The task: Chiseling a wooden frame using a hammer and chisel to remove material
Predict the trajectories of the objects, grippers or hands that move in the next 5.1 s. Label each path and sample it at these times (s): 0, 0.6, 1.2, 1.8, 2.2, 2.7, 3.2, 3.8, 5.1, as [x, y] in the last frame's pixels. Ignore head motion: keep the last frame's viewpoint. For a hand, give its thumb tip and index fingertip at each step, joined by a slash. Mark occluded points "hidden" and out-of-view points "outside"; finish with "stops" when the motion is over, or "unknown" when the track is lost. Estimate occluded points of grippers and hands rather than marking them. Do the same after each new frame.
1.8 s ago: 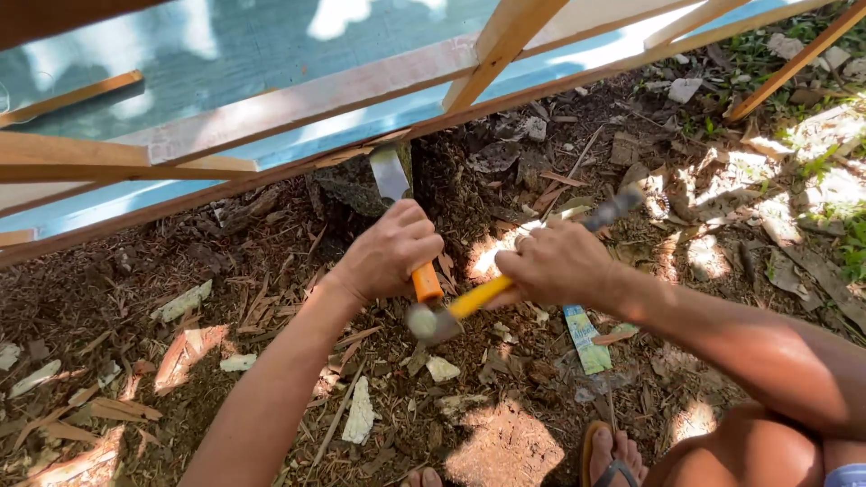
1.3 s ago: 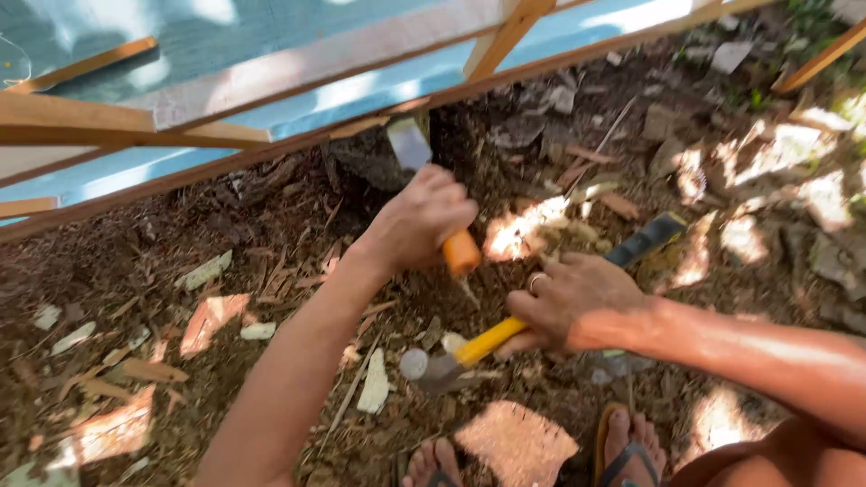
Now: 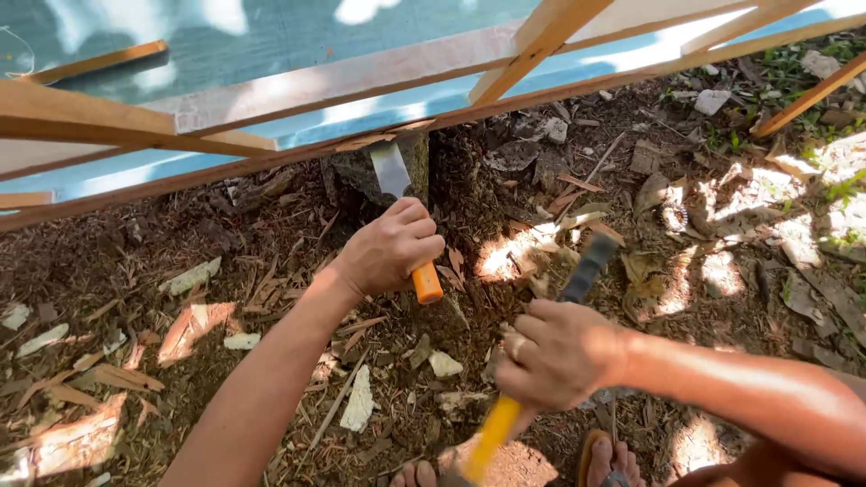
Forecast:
orange-handled chisel: [407, 223] [397, 223] [390, 221] [386, 224] [387, 227] [378, 228] [374, 226] [382, 227] [358, 228]
claw hammer with yellow and black handle: [530, 368] [516, 320] [496, 358] [520, 277] [517, 326] [513, 339] [499, 326] [511, 321] [475, 364]
left hand: [426, 250]/[424, 253] [424, 252]/[415, 257] [415, 245]/[404, 257] [408, 236]/[409, 241] [413, 249]/[404, 260] [409, 254]/[400, 262] [401, 249]/[391, 261] [405, 252]/[399, 262] [379, 260]/[376, 265]
right hand: [507, 323]/[532, 308] [485, 361]/[522, 324] [480, 393]/[504, 348] [482, 313]/[522, 283] [486, 379]/[521, 328] [484, 388]/[516, 335] [471, 363]/[502, 327] [477, 359]/[511, 325] [459, 405]/[482, 355]

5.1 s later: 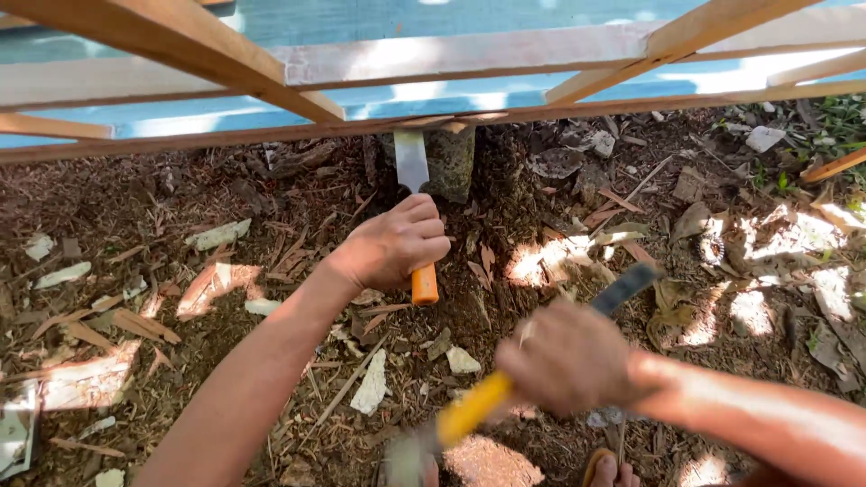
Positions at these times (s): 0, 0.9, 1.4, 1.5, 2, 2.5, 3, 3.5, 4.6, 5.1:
orange-handled chisel: [417, 216] [411, 213] [405, 209] [408, 214] [388, 214] [428, 193] [413, 198] [609, 178] [461, 158] [445, 144]
claw hammer with yellow and black handle: [521, 372] [522, 367] [518, 348] [523, 310] [507, 358] [557, 324] [616, 343] [633, 328] [766, 412] [616, 232]
left hand: [432, 252]/[429, 256] [434, 255]/[427, 253] [426, 254]/[421, 254] [427, 255]/[420, 257] [405, 254]/[407, 252] [445, 188]/[440, 178] [434, 194]/[443, 154] [634, 175]/[645, 171] [504, 108]/[485, 118] [492, 109]/[471, 109]
right hand: [501, 410]/[527, 363] [491, 412]/[527, 365] [491, 382]/[520, 335] [487, 339]/[523, 307] [472, 403]/[505, 349] [523, 345]/[554, 333] [593, 364]/[615, 351] [612, 359]/[618, 343] [822, 411]/[761, 384] [629, 258]/[607, 279]

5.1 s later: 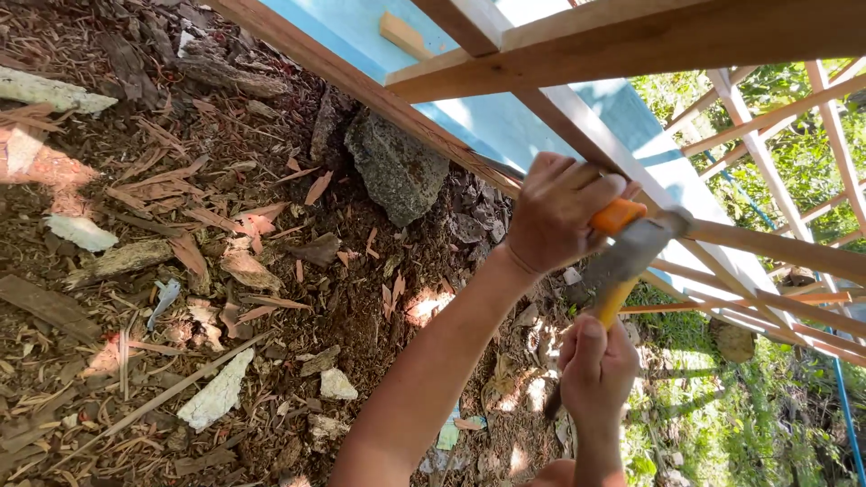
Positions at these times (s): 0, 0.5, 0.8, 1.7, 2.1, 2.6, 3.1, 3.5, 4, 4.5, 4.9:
orange-handled chisel: [568, 198] [558, 191] [556, 193] [514, 192] [571, 240] [576, 223] [578, 232] [565, 226] [568, 215] [527, 252] [578, 244]
claw hammer with yellow and black handle: [598, 318] [594, 310] [641, 359] [579, 312] [688, 383] [710, 469] [692, 453] [627, 359] [689, 410] [633, 363] [668, 409]
left hand: [642, 202]/[622, 191] [636, 203]/[608, 194] [617, 206]/[587, 197] [578, 201]/[552, 204] [650, 263]/[616, 248] [646, 236]/[622, 227] [639, 239]/[621, 238] [624, 235]/[606, 231] [629, 236]/[606, 217] [579, 276]/[565, 283] [627, 247]/[613, 248]
right hand: [598, 341]/[579, 351] [587, 313]/[571, 345] [633, 340]/[606, 357] [560, 310]/[562, 345] [695, 384]/[645, 386] [758, 486]/[760, 479] [739, 474]/[748, 468] [620, 362]/[595, 373] [682, 403]/[659, 392] [624, 364]/[601, 374] [713, 417]/[654, 401]

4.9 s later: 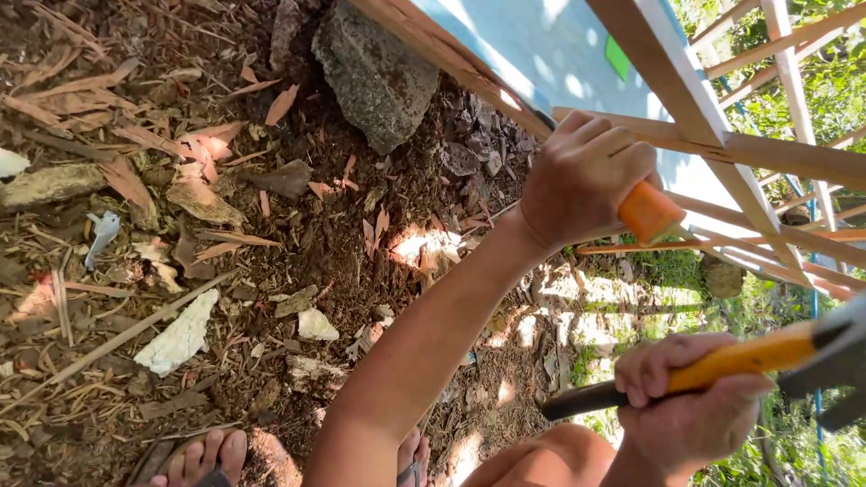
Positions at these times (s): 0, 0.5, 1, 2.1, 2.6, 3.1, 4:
orange-handled chisel: [595, 169] [584, 165] [596, 173] [595, 168] [581, 172] [594, 167] [576, 168]
claw hammer with yellow and black handle: [697, 371] [634, 326] [674, 346] [672, 357] [669, 361] [677, 346] [655, 337]
left hand: [658, 173]/[642, 174] [663, 184]/[630, 173] [667, 184]/[645, 186] [659, 180]/[643, 173] [643, 176]/[627, 187] [656, 172]/[640, 174] [639, 168]/[624, 179]
right hand: [760, 385]/[677, 360] [658, 333]/[622, 323] [699, 364]/[660, 338] [703, 372]/[656, 350] [696, 376]/[651, 353] [692, 364]/[680, 331] [685, 346]/[635, 335]

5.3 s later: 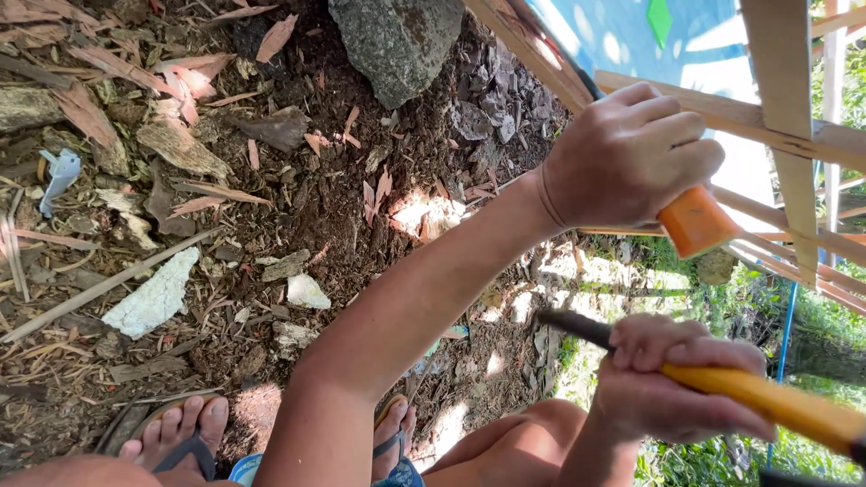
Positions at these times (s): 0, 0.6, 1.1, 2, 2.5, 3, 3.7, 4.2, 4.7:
orange-handled chisel: [636, 152] [657, 132] [634, 137] [651, 116] [652, 141] [624, 105] [656, 159] [670, 120] [661, 108]
claw hammer with yellow and black handle: [704, 376] [647, 298] [710, 355] [726, 377] [702, 351] [653, 276] [773, 369] [723, 426] [792, 430]
left hand: [715, 157]/[693, 165] [768, 160]/[724, 138] [728, 153]/[703, 152] [744, 127]/[719, 114] [749, 178]/[716, 164] [716, 131]/[706, 112] [752, 182]/[712, 190] [769, 126]/[735, 135] [743, 124]/[731, 106]
right hand: [730, 399]/[688, 336] [688, 299]/[623, 300] [747, 376]/[680, 345] [757, 393]/[717, 338] [750, 357]/[686, 336] [687, 270]/[624, 284] [831, 381]/[748, 359] [743, 444]/[760, 482] [837, 426]/[850, 476]

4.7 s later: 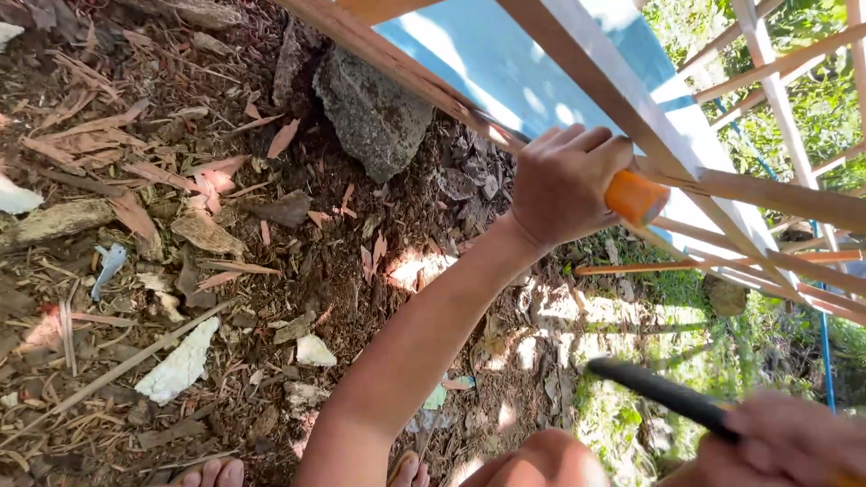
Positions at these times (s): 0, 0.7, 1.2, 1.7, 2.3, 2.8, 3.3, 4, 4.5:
orange-handled chisel: [575, 169] [604, 224] [587, 179] [560, 207] [577, 159] [572, 167] [518, 200] [504, 237] [485, 277]
claw hammer with yellow and black handle: [731, 426] [721, 413] [607, 303] [608, 322] [710, 453] [747, 424] [656, 366] [692, 453] [642, 433]
left hand: [640, 175]/[622, 164] [679, 232]/[656, 241] [658, 193]/[642, 183] [626, 223]/[598, 229] [657, 163]/[628, 158] [653, 175]/[617, 164] [583, 229]/[549, 237] [513, 303]/[501, 294] [498, 280]/[479, 278]
right hand: [763, 416]/[784, 462] [812, 433]/[707, 403] [647, 327]/[658, 332] [618, 302]/[582, 340] [729, 464]/[813, 466] [804, 403]/[761, 435] [683, 356]/[627, 385] [706, 479]/[674, 477] unknown

